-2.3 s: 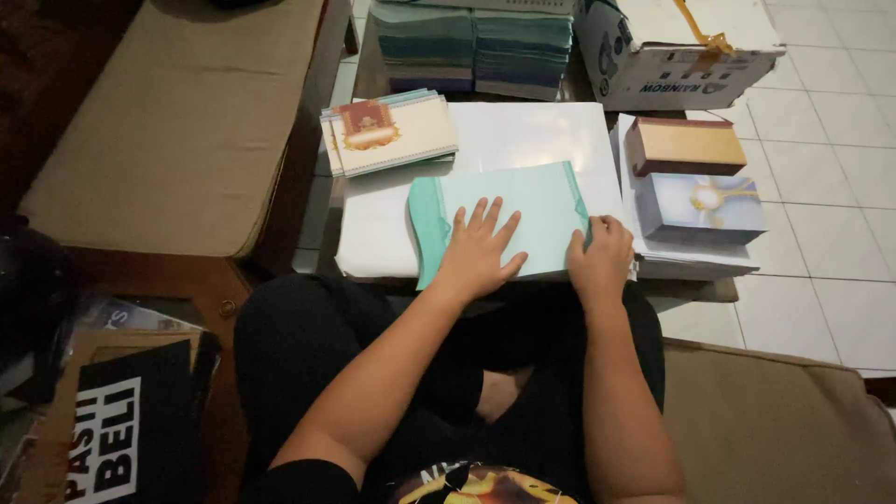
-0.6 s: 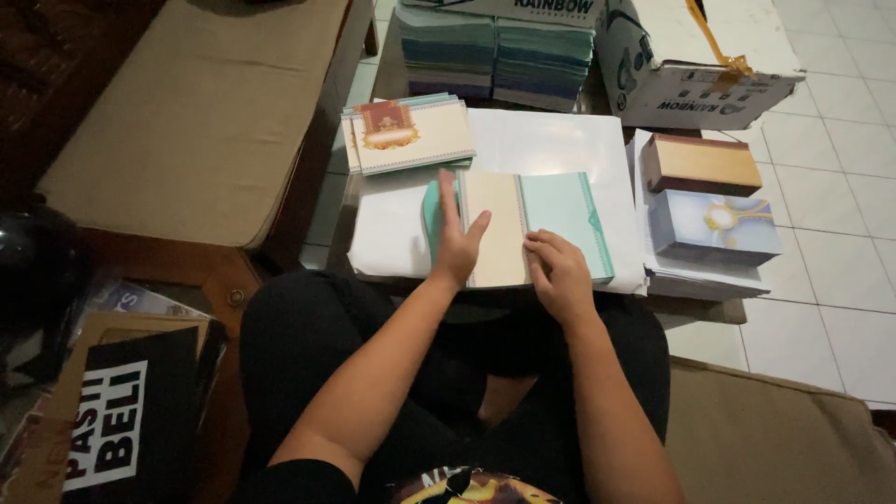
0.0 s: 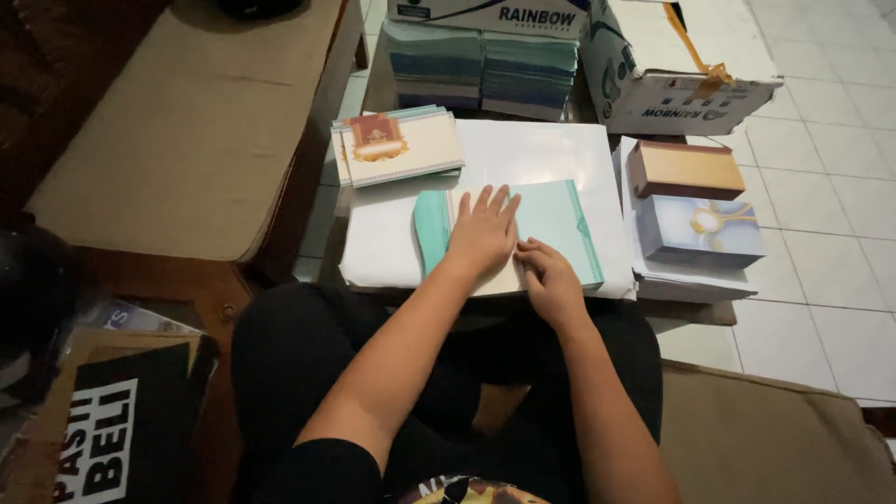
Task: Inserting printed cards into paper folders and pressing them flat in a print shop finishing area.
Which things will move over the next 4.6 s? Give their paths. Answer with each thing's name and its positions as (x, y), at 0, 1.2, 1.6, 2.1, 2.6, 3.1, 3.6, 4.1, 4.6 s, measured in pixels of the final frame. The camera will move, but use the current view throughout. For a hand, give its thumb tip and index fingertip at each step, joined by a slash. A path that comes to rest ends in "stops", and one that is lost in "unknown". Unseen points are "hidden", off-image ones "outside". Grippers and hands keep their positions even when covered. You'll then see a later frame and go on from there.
left hand: (513, 222)/(519, 199) (488, 224)/(495, 195) (494, 224)/(495, 194) (513, 228)/(514, 201) (519, 227)/(515, 198) (520, 232)/(527, 219) (500, 253)/(517, 237) (438, 198)/(432, 193) (508, 240)/(496, 210)
right hand: (527, 268)/(515, 257) (526, 272)/(511, 242) (520, 236)/(505, 204) (531, 274)/(520, 237) (535, 278)/(522, 246) (536, 236)/(536, 244) (550, 229)/(542, 240) (530, 242)/(542, 216) (525, 265)/(507, 252)

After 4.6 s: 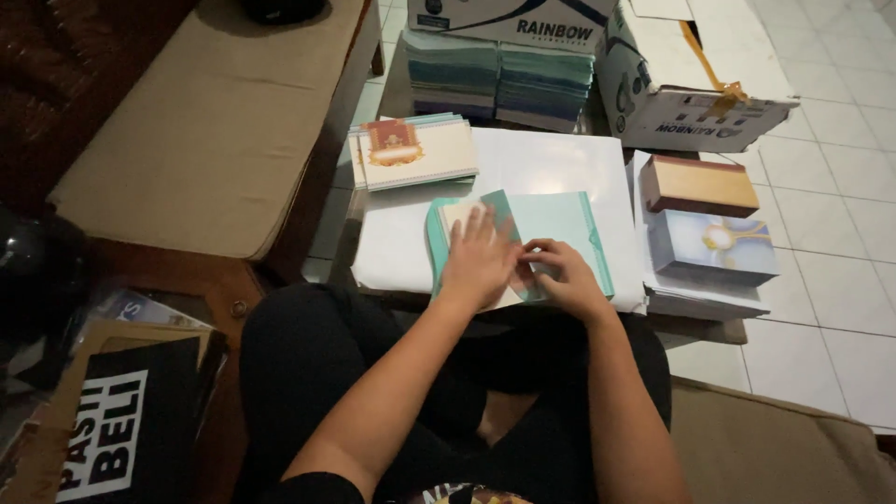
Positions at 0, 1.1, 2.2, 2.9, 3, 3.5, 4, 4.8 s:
left hand: (521, 249)/(510, 219) (502, 251)/(492, 219) (496, 254)/(513, 227) (494, 256)/(506, 211) (496, 257)/(499, 228) (501, 251)/(490, 220) (499, 253)/(487, 221) (495, 316)/(495, 266)
right hand: (536, 275)/(519, 261) (514, 263)/(498, 208) (551, 258)/(543, 242) (510, 271)/(527, 226) (511, 272)/(522, 236) (508, 270)/(510, 238) (498, 233)/(496, 206) (495, 228)/(494, 203)

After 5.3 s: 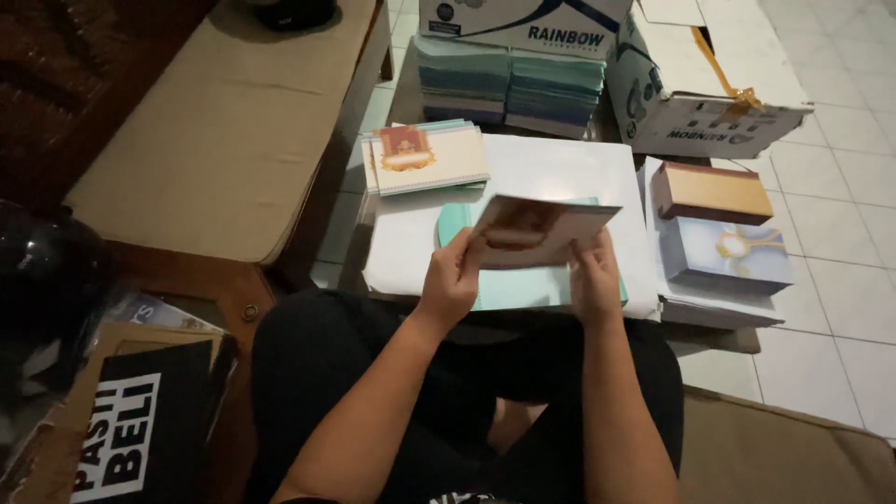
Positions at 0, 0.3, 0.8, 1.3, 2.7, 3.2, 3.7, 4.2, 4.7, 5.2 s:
teal and cream printed card folder: (539, 232) (524, 223) (413, 139) (424, 150) stops
teal and cream printed card folder: (529, 283) (529, 283) (529, 283) (529, 283) (531, 247) (539, 247) (534, 244) (522, 242) (506, 251) (503, 253)
left hand: (476, 242)/(493, 252) (457, 238)/(458, 231) (375, 161)/(368, 155) (507, 251)/(506, 228) (527, 272)/(542, 248) (527, 273)/(541, 249) (528, 272)/(541, 250) (508, 249)/(517, 235) (502, 243)/(500, 216) (525, 269)/(520, 234)
right hand: (572, 237)/(589, 206) (570, 237)/(570, 222) (531, 247)/(525, 243) (578, 248)/(574, 242) (622, 263)/(618, 245) (615, 261)/(620, 249) (610, 259)/(617, 245) (546, 274)/(538, 250) (544, 281)/(540, 253) (536, 245)/(523, 219)

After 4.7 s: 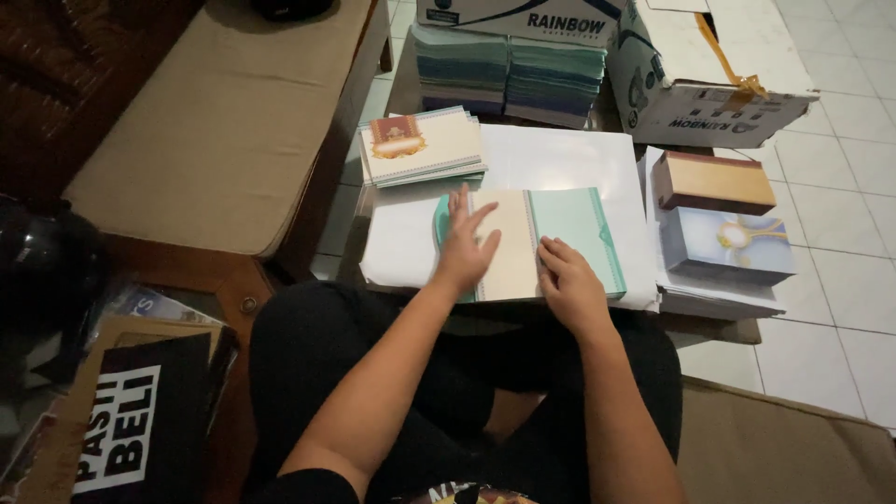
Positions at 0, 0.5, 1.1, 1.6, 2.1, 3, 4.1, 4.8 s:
left hand: (500, 236)/(498, 209) (524, 262)/(518, 227) (527, 223)/(530, 199) (522, 225)/(517, 196) (519, 225)/(514, 198) (522, 229)/(528, 208) (534, 247)/(546, 228) (494, 238)/(472, 186)
right hand: (543, 275)/(538, 247) (535, 238)/(522, 212) (544, 272)/(534, 235) (536, 241)/(530, 211) (525, 226)/(519, 198) (536, 238)/(530, 207) (555, 263)/(554, 258) (541, 265)/(545, 237)

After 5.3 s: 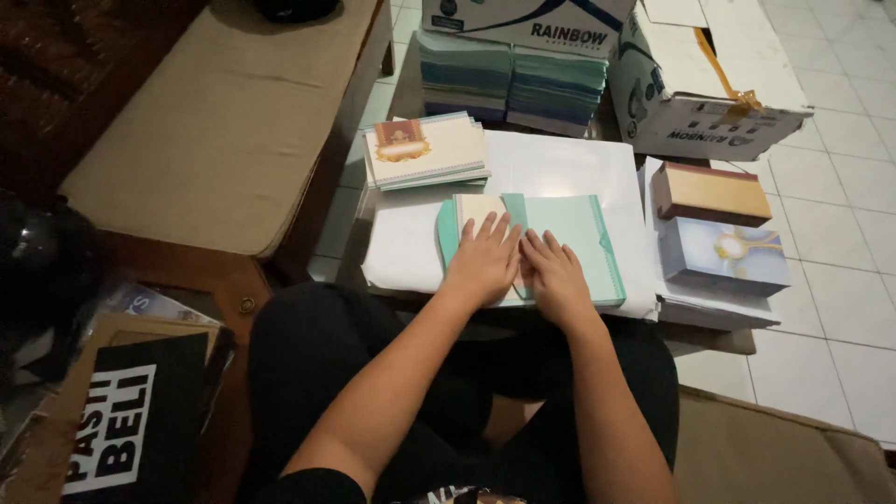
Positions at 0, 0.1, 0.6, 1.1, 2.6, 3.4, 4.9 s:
left hand: (519, 256)/(519, 228) (516, 251)/(517, 225) (513, 239)/(510, 210) (507, 241)/(508, 209) (505, 246)/(509, 242) (505, 248)/(525, 220) (509, 249)/(510, 223)
right hand: (537, 270)/(520, 242) (535, 270)/(518, 239) (528, 264)/(516, 218) (524, 255)/(515, 215) (513, 282)/(528, 256) (565, 257)/(557, 254) (513, 248)/(513, 217)

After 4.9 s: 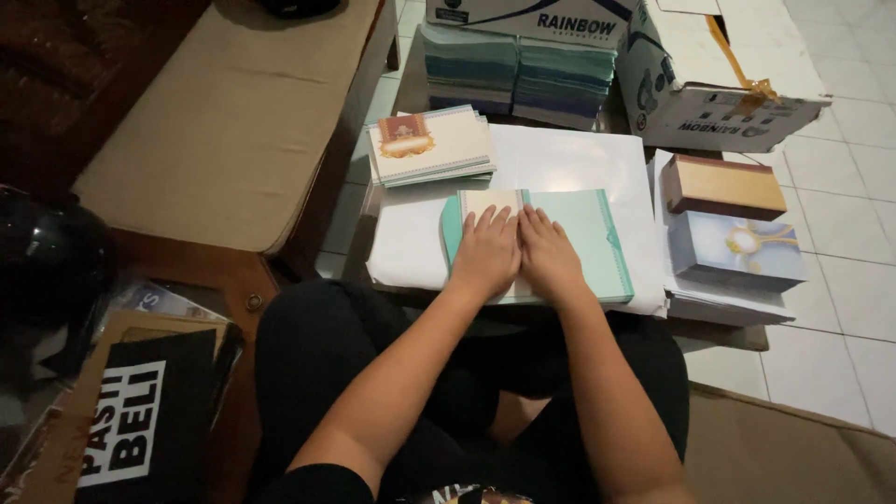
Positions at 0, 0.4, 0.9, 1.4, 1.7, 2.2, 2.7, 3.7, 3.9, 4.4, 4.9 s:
teal and cream printed card folder: (498, 246) (499, 247) (498, 246) (500, 250) (501, 249) (501, 247) (502, 249) (500, 248) (516, 242) (546, 225) (467, 138)
left hand: (516, 245)/(517, 219) (508, 244)/(515, 216) (512, 228)/(526, 202) (520, 235)/(527, 206) (520, 267)/(521, 230) (529, 269)/(534, 238) (535, 310)/(543, 267) (528, 300)/(528, 289) (523, 268)/(533, 258) (497, 238)/(482, 216) (426, 178)/(424, 176)
right hand: (520, 244)/(520, 213) (524, 266)/(529, 235) (527, 251)/(527, 219) (534, 276)/(529, 243) (524, 233)/(524, 205) (538, 249)/(538, 218) (548, 246)/(551, 217) (553, 245)/(550, 218) (553, 243)/(566, 210) (587, 236)/(587, 221) (586, 233)/(576, 230)

